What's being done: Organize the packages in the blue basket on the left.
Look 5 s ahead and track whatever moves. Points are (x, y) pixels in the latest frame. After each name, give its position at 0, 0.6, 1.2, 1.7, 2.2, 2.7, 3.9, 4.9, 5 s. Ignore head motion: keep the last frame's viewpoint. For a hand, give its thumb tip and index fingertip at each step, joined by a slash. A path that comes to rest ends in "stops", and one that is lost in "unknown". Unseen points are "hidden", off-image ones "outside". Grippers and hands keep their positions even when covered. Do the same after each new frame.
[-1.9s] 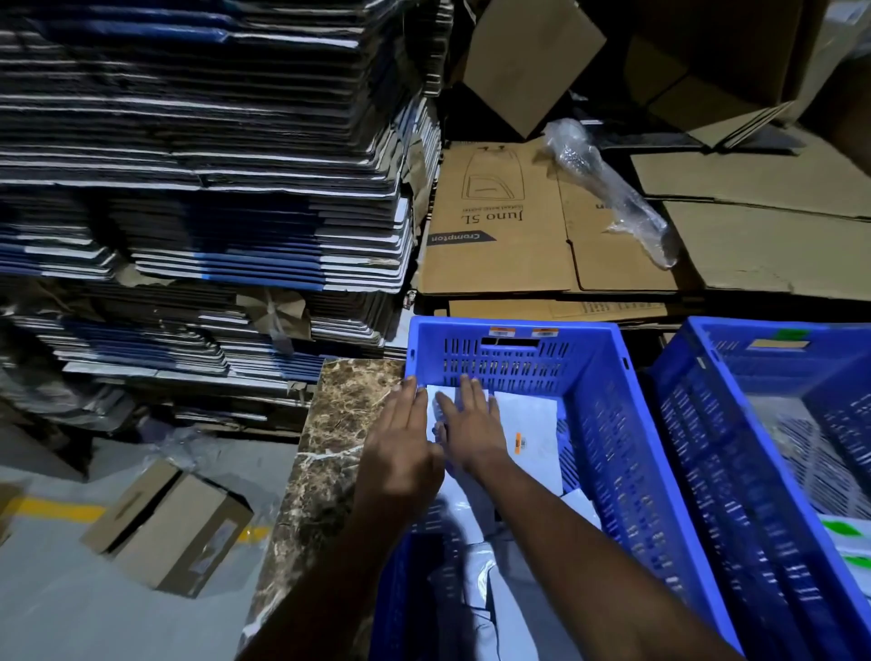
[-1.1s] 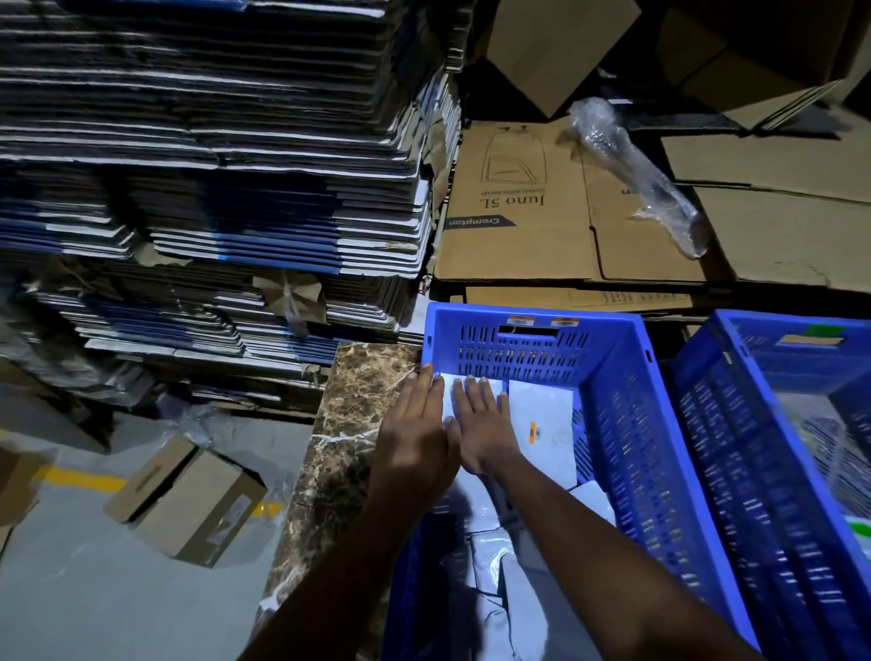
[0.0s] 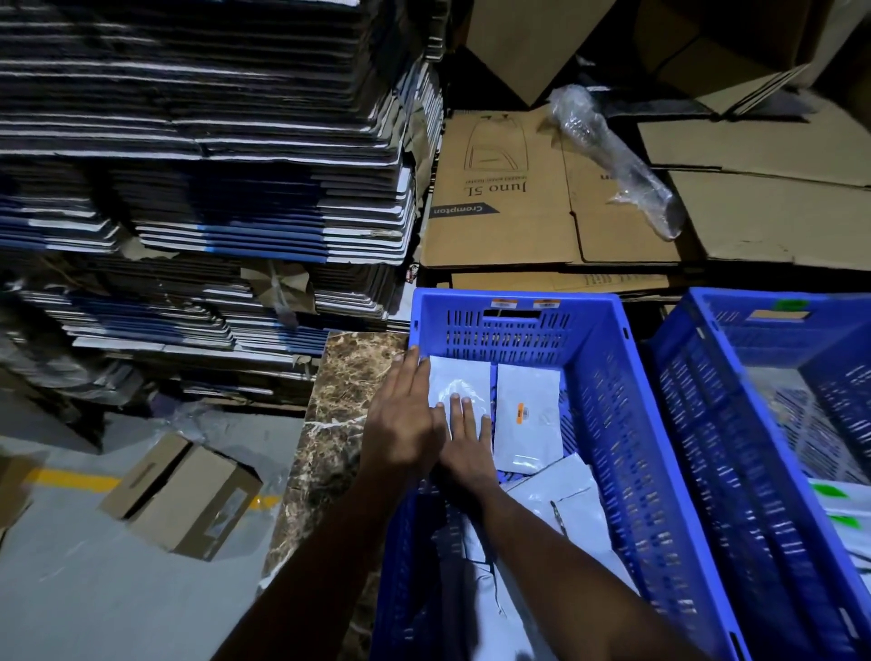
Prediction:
white mailer package with orange sticker: (535, 567) (535, 567) (535, 567) (544, 587) (535, 446) (531, 414) stops
right hand: (425, 445)/(441, 403) (436, 396)/(445, 365) (469, 397)/(472, 363) (560, 591)/(542, 549) (544, 428)/(553, 401) (514, 388)/(528, 366) (505, 415)/(520, 384) (501, 418)/(504, 386) (499, 416)/(504, 386)

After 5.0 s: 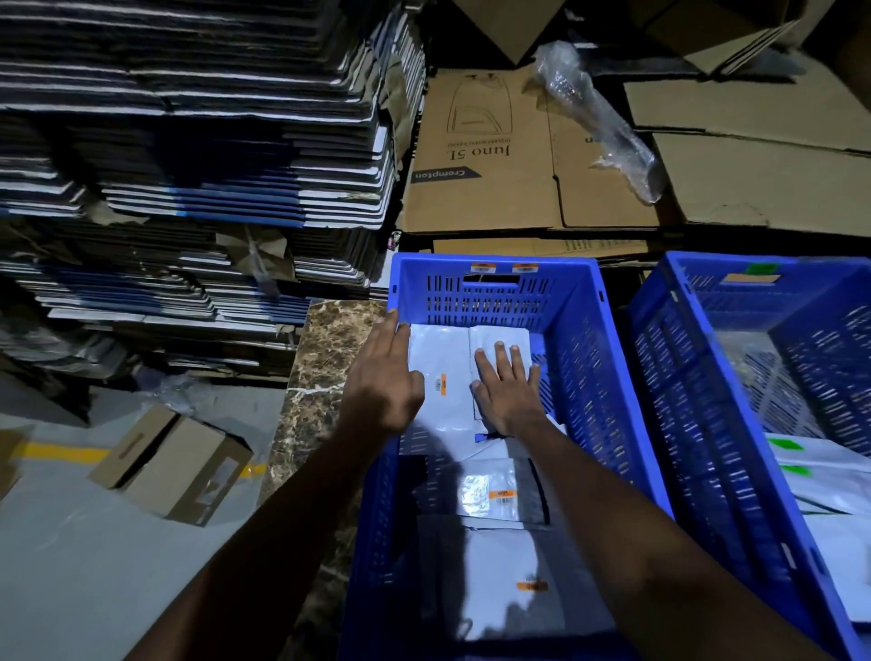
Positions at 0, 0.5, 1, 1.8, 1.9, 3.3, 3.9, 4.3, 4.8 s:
white mailer package with orange sticker: (490, 491) (493, 498) (505, 433) (436, 370) (435, 368) (435, 358) stops
white mailer package with orange sticker: hidden hidden (482, 487) (482, 487) (482, 487) (482, 487) (482, 487) (490, 481) (501, 387)
right hand: (479, 380)/(484, 350) (499, 491)/(495, 458) (518, 402)/(531, 405) (419, 357)/(426, 330) (416, 359)/(421, 328) (409, 389)/(418, 353) (473, 408)/(462, 407) (509, 470)/(513, 456) (506, 373)/(535, 354)

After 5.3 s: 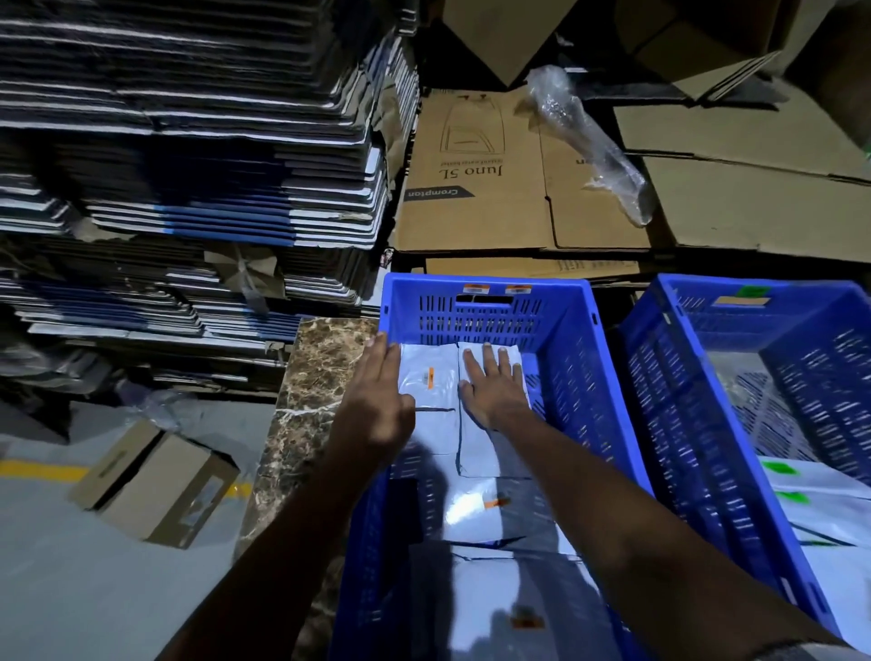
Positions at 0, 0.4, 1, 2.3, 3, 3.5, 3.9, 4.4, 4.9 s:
white mailer package with orange sticker: (487, 510) (487, 510) (487, 510) (465, 508) (487, 446) (428, 397) stops
right hand: (463, 380)/(471, 350) (466, 382)/(472, 353) (467, 401)/(479, 367) (491, 524)/(482, 506) (505, 437)/(509, 438) (451, 364)/(448, 371) (406, 384)/(411, 345) stops

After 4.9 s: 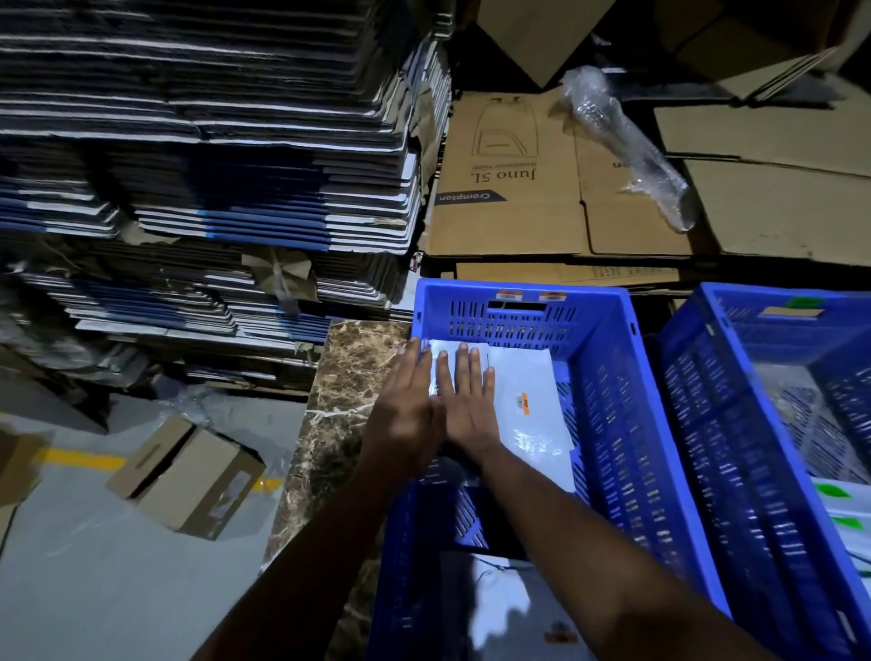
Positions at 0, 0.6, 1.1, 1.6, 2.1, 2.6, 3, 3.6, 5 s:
white mailer package with orange sticker: (538, 616) (538, 616) (538, 616) (541, 628) (541, 433) (531, 412) stops
right hand: (433, 393)/(446, 354) (425, 421)/(439, 380) (467, 450)/(465, 416) (539, 630)/(520, 576) (548, 401)/(557, 402) (507, 385)/(515, 349) (491, 385)/(500, 353) (496, 386)/(504, 357) (506, 435)/(509, 397)

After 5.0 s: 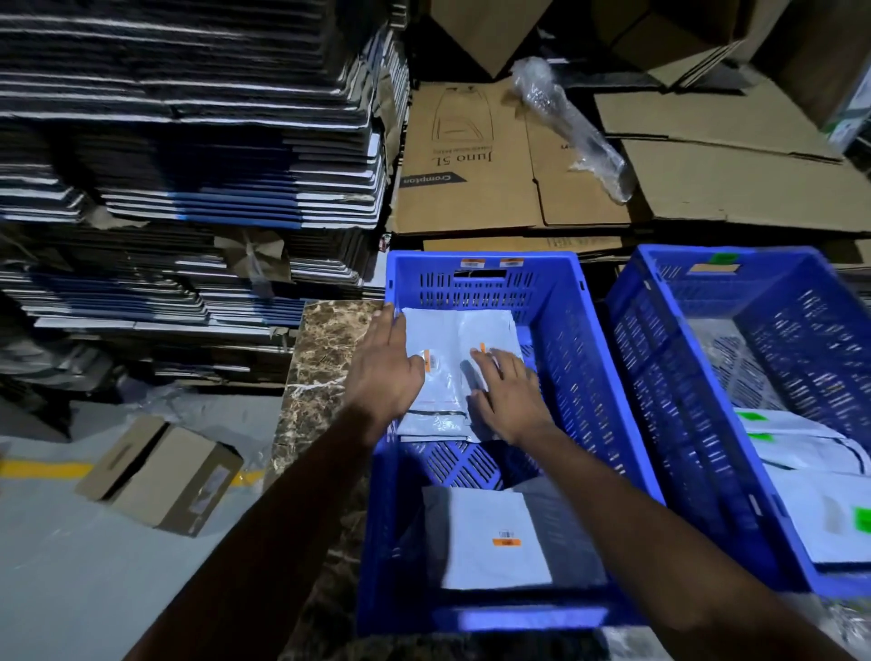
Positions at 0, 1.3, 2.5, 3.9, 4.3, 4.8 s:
white mailer package with orange sticker: (501, 538) (435, 368) stops
white mailer package with orange sticker: hidden (502, 536) (502, 536) (502, 536) (494, 539) (519, 380)
right hand: (477, 386)/(477, 354) (464, 322)/(470, 307) (405, 344)/(410, 312) (484, 416)/(479, 409) (518, 540)/(487, 483) (519, 383)/(519, 355)

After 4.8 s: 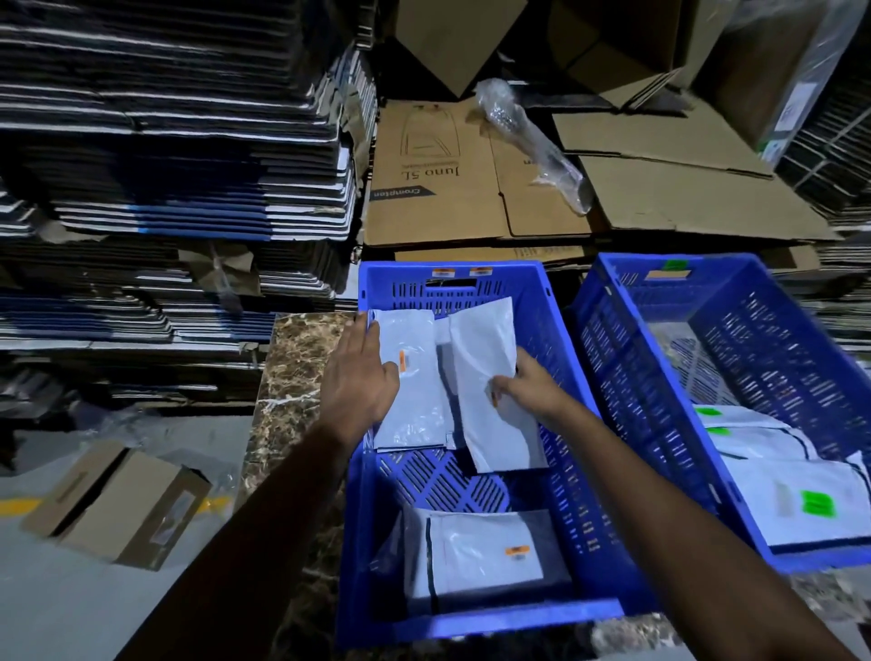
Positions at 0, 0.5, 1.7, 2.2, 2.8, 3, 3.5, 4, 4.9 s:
white mailer package with orange sticker: (493, 386) (472, 373) stops
white mailer package with orange sticker: (490, 553) (490, 553) (490, 553) (490, 553) (490, 553) (490, 553) (490, 553) (489, 548) (461, 373)
left hand: (386, 356)/(369, 314) (392, 360)/(374, 313) (420, 353)/(417, 328) (419, 383)/(410, 354) (421, 387)/(416, 360) (423, 377)/(409, 350) (414, 355)/(397, 313) (402, 359)/(378, 320) (391, 348)/(371, 313)
right hand: (492, 388)/(492, 361) (463, 356)/(470, 322) (450, 354)/(445, 324) (453, 382)/(450, 350) (452, 384)/(449, 355) (454, 377)/(455, 343) (473, 455)/(469, 445) (506, 543)/(493, 526) (472, 374)/(487, 353)

